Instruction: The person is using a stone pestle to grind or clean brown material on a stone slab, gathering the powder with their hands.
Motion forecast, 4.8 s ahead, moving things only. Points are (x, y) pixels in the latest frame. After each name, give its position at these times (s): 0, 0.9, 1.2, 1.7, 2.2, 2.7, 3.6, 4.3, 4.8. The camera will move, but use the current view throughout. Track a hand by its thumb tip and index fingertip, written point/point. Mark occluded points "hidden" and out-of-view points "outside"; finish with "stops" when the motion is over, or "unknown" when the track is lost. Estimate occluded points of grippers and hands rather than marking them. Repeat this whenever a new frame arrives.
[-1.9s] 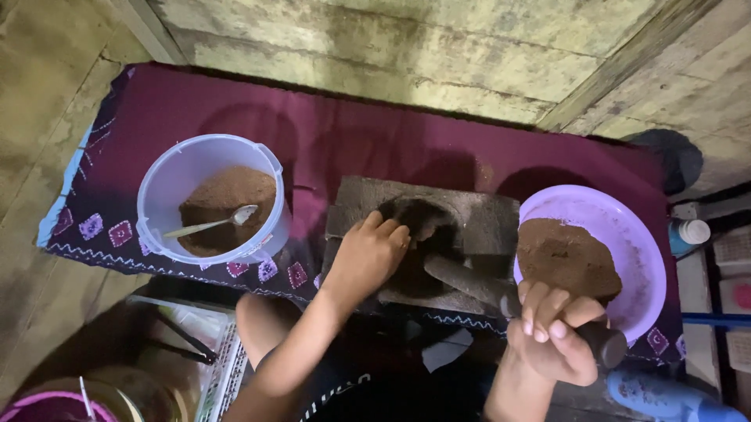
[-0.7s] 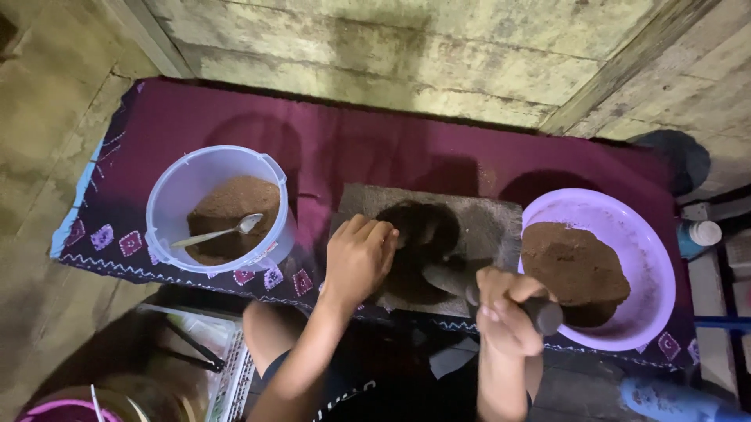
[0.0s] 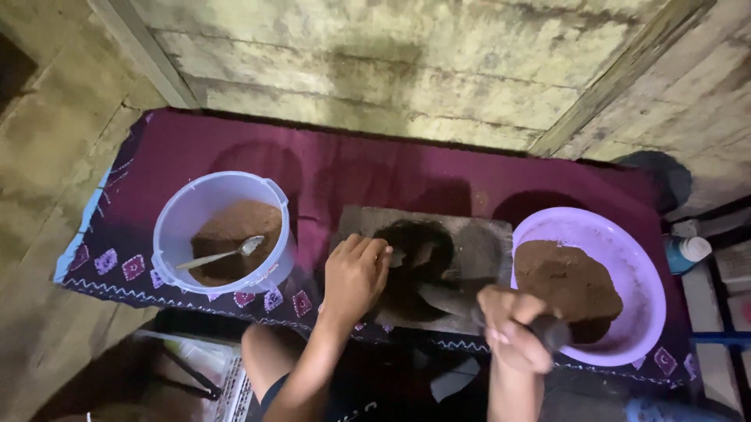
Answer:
long dark stone pestle: (488, 313) (482, 317) (475, 300) (475, 300) (476, 300) (470, 295) (525, 316) (528, 313) (516, 313)
left hand: (387, 248)/(385, 248) (383, 246)/(382, 246) (389, 245)/(385, 249) (388, 245)/(384, 250) (386, 245)/(382, 250) (388, 245)/(384, 249) (400, 262)/(394, 265) stops
right hand: (506, 326)/(520, 332) (500, 346)/(515, 351) (490, 313)/(508, 318) (490, 311)/(512, 315) (491, 312)/(512, 314) (480, 308)/(487, 318) (573, 335)/(580, 342) (586, 332)/(586, 340) (564, 327)/(567, 336)

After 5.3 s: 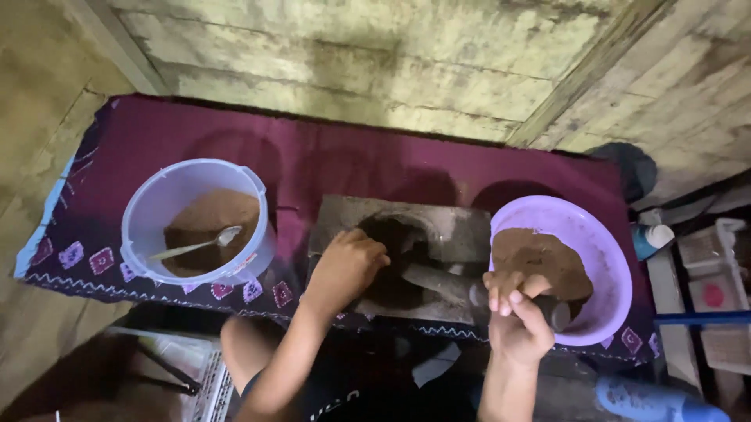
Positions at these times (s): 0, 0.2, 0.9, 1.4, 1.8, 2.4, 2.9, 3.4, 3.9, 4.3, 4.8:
long dark stone pestle: (482, 294) (484, 293) (499, 305) (478, 301) (473, 300) (474, 305) (474, 298) (467, 301) (471, 297) stops
left hand: (383, 258)/(379, 258) (381, 249)/(377, 247) (377, 248)/(382, 242) (377, 234)/(373, 230) (374, 231)/(369, 232) (372, 235)/(369, 236) (371, 235)/(370, 233) (368, 231)/(366, 233) (371, 233)/(367, 234) (373, 236)/(366, 234) (367, 236)/(364, 227)
right hand: (518, 298)/(526, 309) (524, 299)/(532, 312) (543, 318)/(545, 329) (507, 316)/(524, 318) (492, 323)/(513, 322) (496, 331)/(507, 328) (494, 316)/(504, 322) (480, 319)/(497, 320) (484, 313)/(506, 313) (486, 319)/(509, 317) (500, 310)/(512, 316)

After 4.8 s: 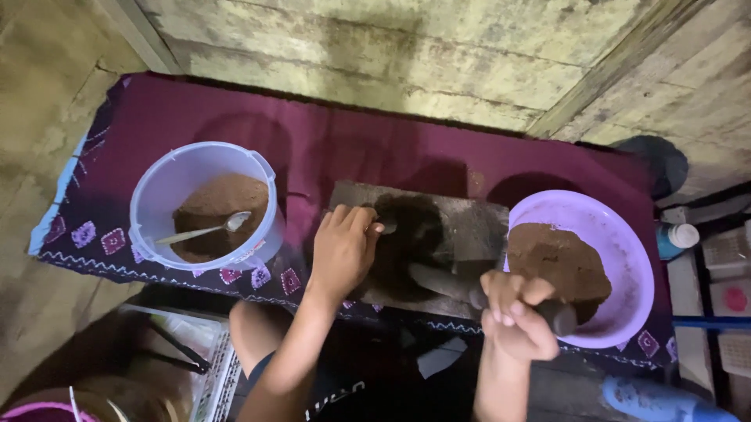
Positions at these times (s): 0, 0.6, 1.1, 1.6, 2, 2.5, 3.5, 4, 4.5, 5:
long dark stone pestle: (486, 297) (484, 293) (523, 302) (480, 279) (513, 304) (490, 290) (526, 304) (522, 300) (480, 288) (507, 302)
left hand: (378, 224)/(375, 215) (380, 226)/(378, 220) (384, 245)/(381, 244) (390, 229)/(384, 235) (390, 241)/(388, 239) (388, 240)/(382, 239) (377, 224)/(368, 230) (396, 247)/(390, 245) (382, 236)/(383, 239) (389, 253)/(386, 256)
right hand: (514, 307)/(526, 314) (505, 300)/(516, 309) (578, 322)/(578, 326) (497, 285)/(519, 290) (556, 330)/(563, 335) (524, 298)/(535, 301) (572, 333)/(580, 337) (557, 324)/(566, 331) (494, 301)/(514, 306) (536, 328)/(547, 335)

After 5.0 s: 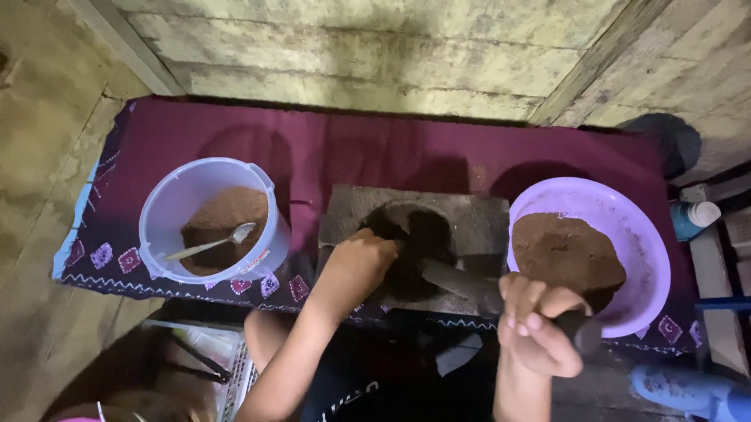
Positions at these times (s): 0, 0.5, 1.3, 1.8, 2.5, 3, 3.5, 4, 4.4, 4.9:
long dark stone pestle: (502, 300) (491, 298) (469, 289) (475, 289) (482, 291) (506, 308) (481, 287) stops
left hand: (387, 256)/(385, 259) (386, 254)/(381, 256) (378, 248)/(375, 256) (390, 239)/(394, 226) (383, 226)/(387, 220) (383, 233)/(391, 222) (380, 236)/(383, 230) (378, 237)/(375, 237) (374, 240)/(373, 236) (365, 239)/(366, 234)
right hand: (532, 325)/(544, 332) (513, 318)/(523, 323) (480, 310)/(503, 312) (488, 310)/(503, 309) (501, 309)/(519, 309) (558, 346)/(560, 347) (504, 299)/(518, 307) (503, 306)/(524, 307) (502, 292)/(513, 300) (511, 290)/(522, 299)

